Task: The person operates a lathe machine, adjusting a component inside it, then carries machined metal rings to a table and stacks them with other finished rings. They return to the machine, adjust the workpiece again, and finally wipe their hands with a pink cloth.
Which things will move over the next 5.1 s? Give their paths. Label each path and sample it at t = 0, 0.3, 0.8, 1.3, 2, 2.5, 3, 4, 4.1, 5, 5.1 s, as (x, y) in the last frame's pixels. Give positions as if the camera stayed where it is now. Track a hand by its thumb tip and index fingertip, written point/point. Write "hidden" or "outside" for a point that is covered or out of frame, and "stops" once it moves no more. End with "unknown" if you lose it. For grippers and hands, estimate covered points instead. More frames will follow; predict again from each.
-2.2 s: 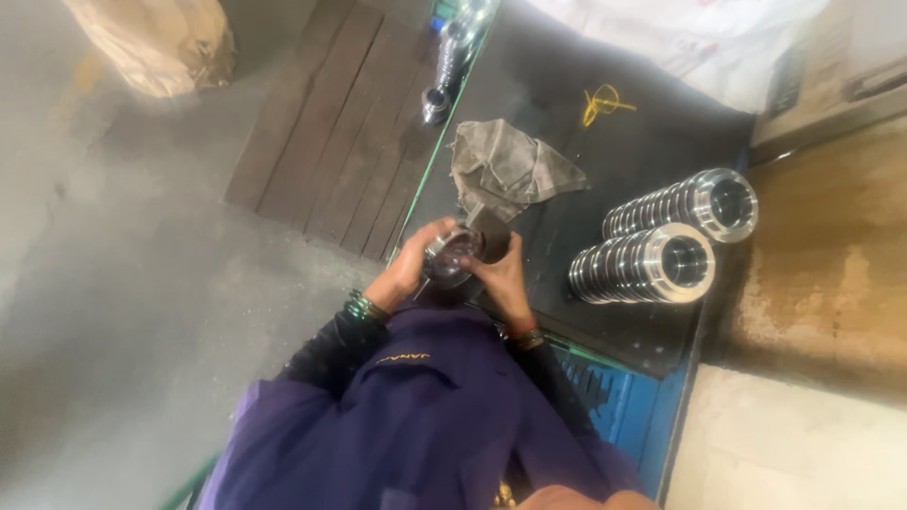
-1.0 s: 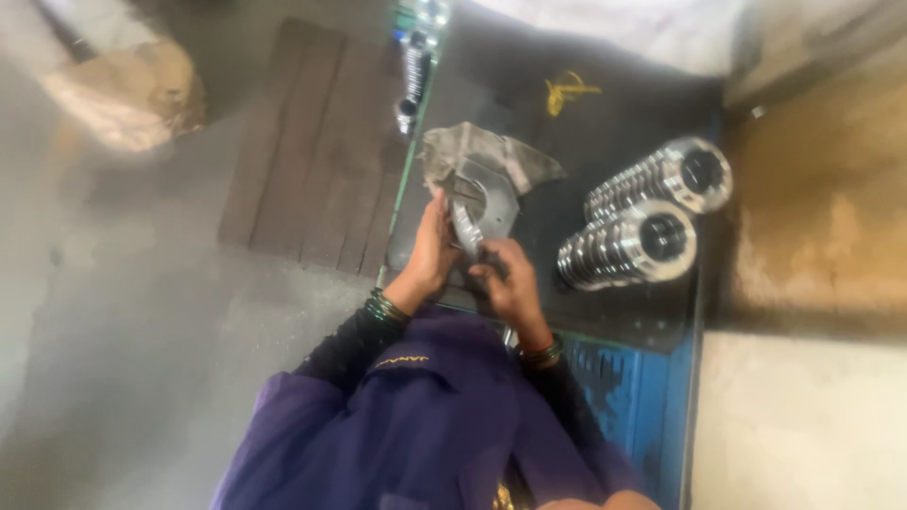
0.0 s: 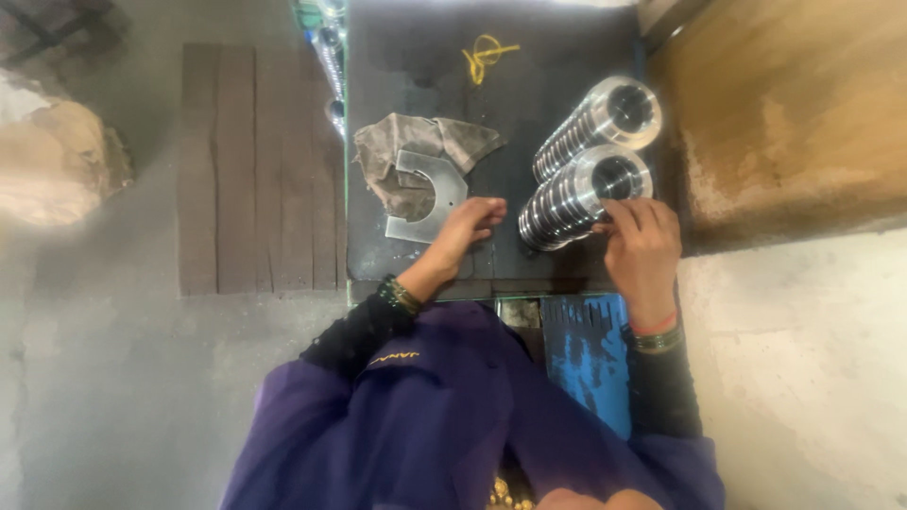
left hand: (489, 201)/(502, 204) (532, 211)/(536, 208) (527, 195)/(531, 199) (518, 187)/(521, 188) (267, 348)/(266, 345) (220, 412)/(219, 411) (126, 381)/(136, 385) (264, 94)/(267, 103) (278, 89)/(282, 96) (335, 96)/(344, 108) (337, 95)/(348, 107)
right hand: (610, 222)/(607, 203) (586, 219)/(606, 192) (639, 205)/(618, 203) (595, 223)/(576, 226) (433, 280)/(433, 271) (393, 352)/(392, 343) (269, 289)/(273, 282) (308, 117)/(313, 117) (315, 104)/(319, 103) (347, 91)/(352, 100) (353, 96)/(354, 112)

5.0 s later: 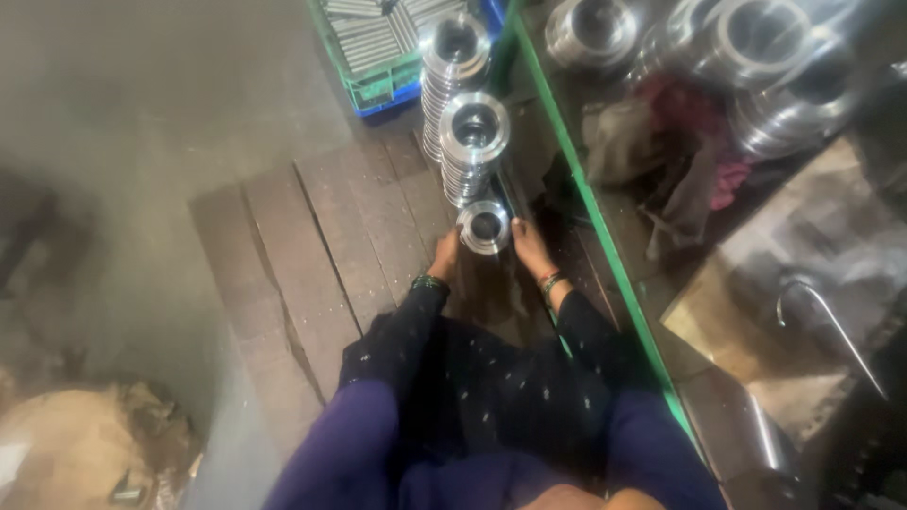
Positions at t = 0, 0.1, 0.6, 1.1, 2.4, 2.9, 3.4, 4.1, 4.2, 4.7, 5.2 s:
left hand: (466, 200)/(477, 209) (464, 194)/(478, 202) (455, 200)/(475, 196) (454, 209)/(486, 204) (457, 206)/(484, 202) (395, 224)/(399, 225) (402, 276)/(409, 270) (335, 407)/(356, 407) (274, 404)/(303, 394) outside outside

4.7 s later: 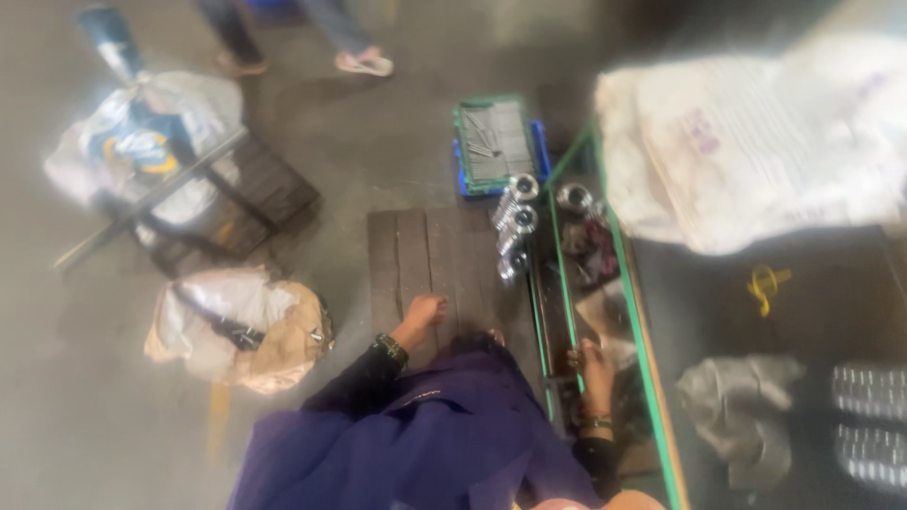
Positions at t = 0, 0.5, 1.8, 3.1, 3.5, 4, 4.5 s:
tall stack of steel rings: (872, 456) (872, 456) (872, 456) outside outside outside outside
left hand: (453, 290)/(454, 298) (490, 319)/(497, 323) (718, 397)/(722, 405) (859, 434)/(852, 449) (844, 427)/(799, 440) (858, 431)/(864, 452) (803, 431)/(802, 451)
right hand: (585, 336)/(580, 335) (698, 469)/(687, 463) outside outside outside outside outside

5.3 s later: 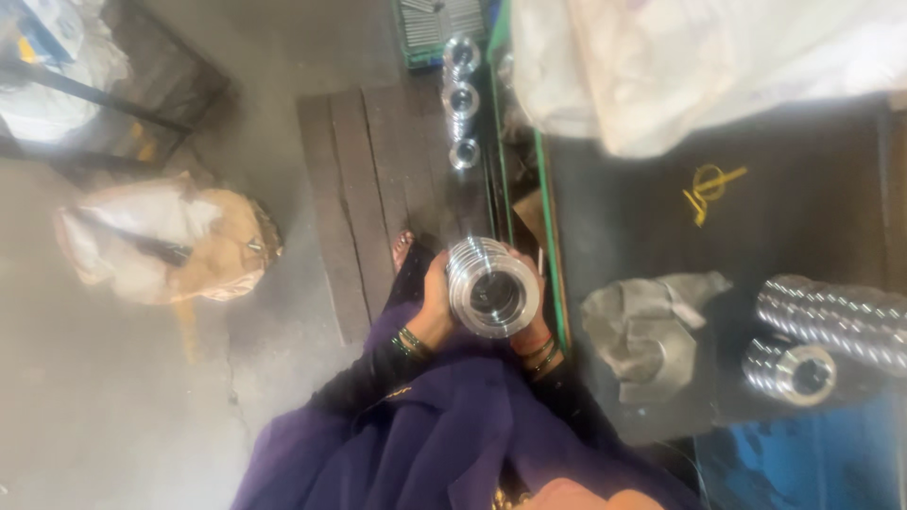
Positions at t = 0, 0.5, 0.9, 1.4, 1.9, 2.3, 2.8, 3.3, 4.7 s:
tall stack of steel rings: (490, 286) (448, 217) (455, 182) (460, 165) (468, 161) (467, 158) (466, 150) stops
left hand: (449, 252)/(478, 252) (425, 194)/(428, 192) (443, 165)/(446, 167) (449, 152)/(460, 153) (452, 143)/(465, 143) (451, 140)/(464, 141) (447, 140)/(465, 148) (446, 163)/(447, 177) (301, 230)/(293, 226)
right hand: (519, 253)/(497, 248) (472, 190)/(457, 183) (473, 160)/(461, 156) (480, 147)/(469, 146) (484, 137)/(475, 135) (479, 139)/(477, 133) (492, 138)/(481, 136) (501, 145)/(495, 148) (535, 199)/(535, 188)

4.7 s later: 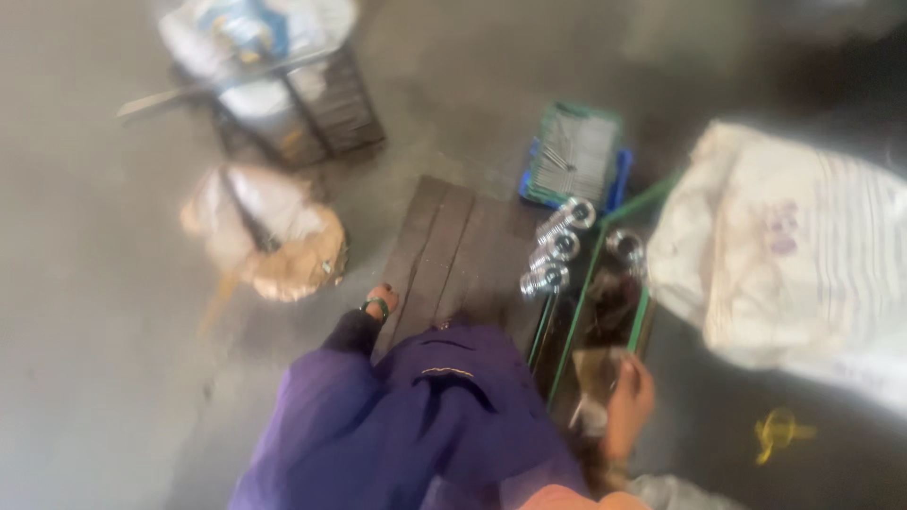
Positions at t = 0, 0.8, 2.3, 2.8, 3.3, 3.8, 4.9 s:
small bunch of steel rings: hidden outside outside outside (566, 380) (561, 312) (560, 292)
left hand: (403, 286)/(396, 279) (384, 386)/(371, 373) (375, 368)/(362, 348) (404, 368)/(393, 352) (388, 367)/(378, 356) (365, 361)/(356, 356) (357, 410)/(347, 406)
right hand: (627, 366)/(628, 357) outside outside outside (546, 398)/(550, 388) (542, 319)/(559, 321) (535, 305)/(553, 304)

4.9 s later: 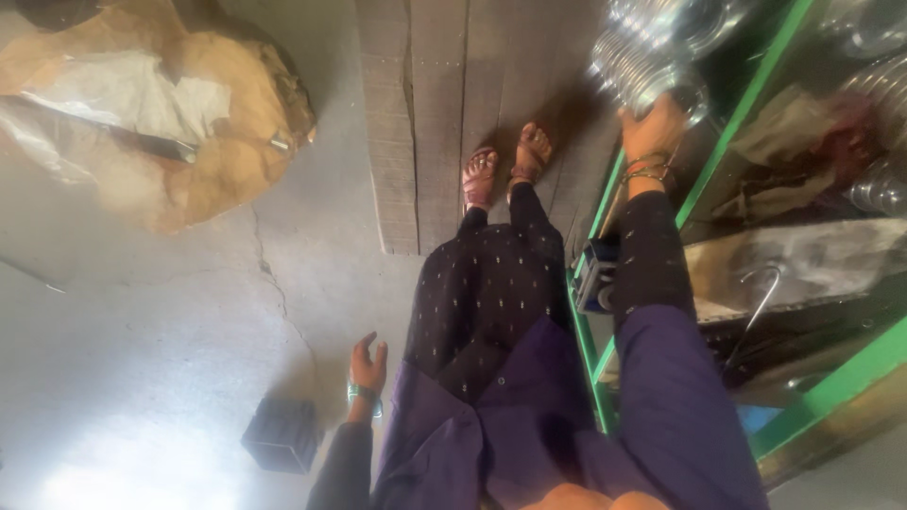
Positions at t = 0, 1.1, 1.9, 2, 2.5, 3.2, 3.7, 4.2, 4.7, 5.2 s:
tall stack of steel rings: (631, 75) (631, 75) (631, 75) (631, 75) (631, 75) (631, 75) (631, 75) (646, 82) (660, 78) (670, 70)
small bunch of steel rings: (669, 93) (670, 94) (680, 100) (680, 100) (680, 100) (680, 100) (680, 100) (666, 108) (674, 101) (687, 93)
left hand: (386, 331)/(375, 319) (396, 318)/(385, 305) (401, 308)/(390, 292) (400, 303)/(388, 287) (373, 279)/(355, 261) (407, 224)/(394, 201) (497, 170)/(492, 154) (610, 49)/(609, 25) (646, 10)/outside (640, 11)/outside
right hand: (614, 103)/(650, 96) (612, 108)/(657, 85) (610, 126)/(659, 96) (603, 129)/(651, 103) (579, 260)/(609, 240) (598, 293)/(617, 280) (588, 210)/(601, 203) (606, 83)/(647, 63) (616, 74)/(660, 53) (623, 74)/(660, 61)

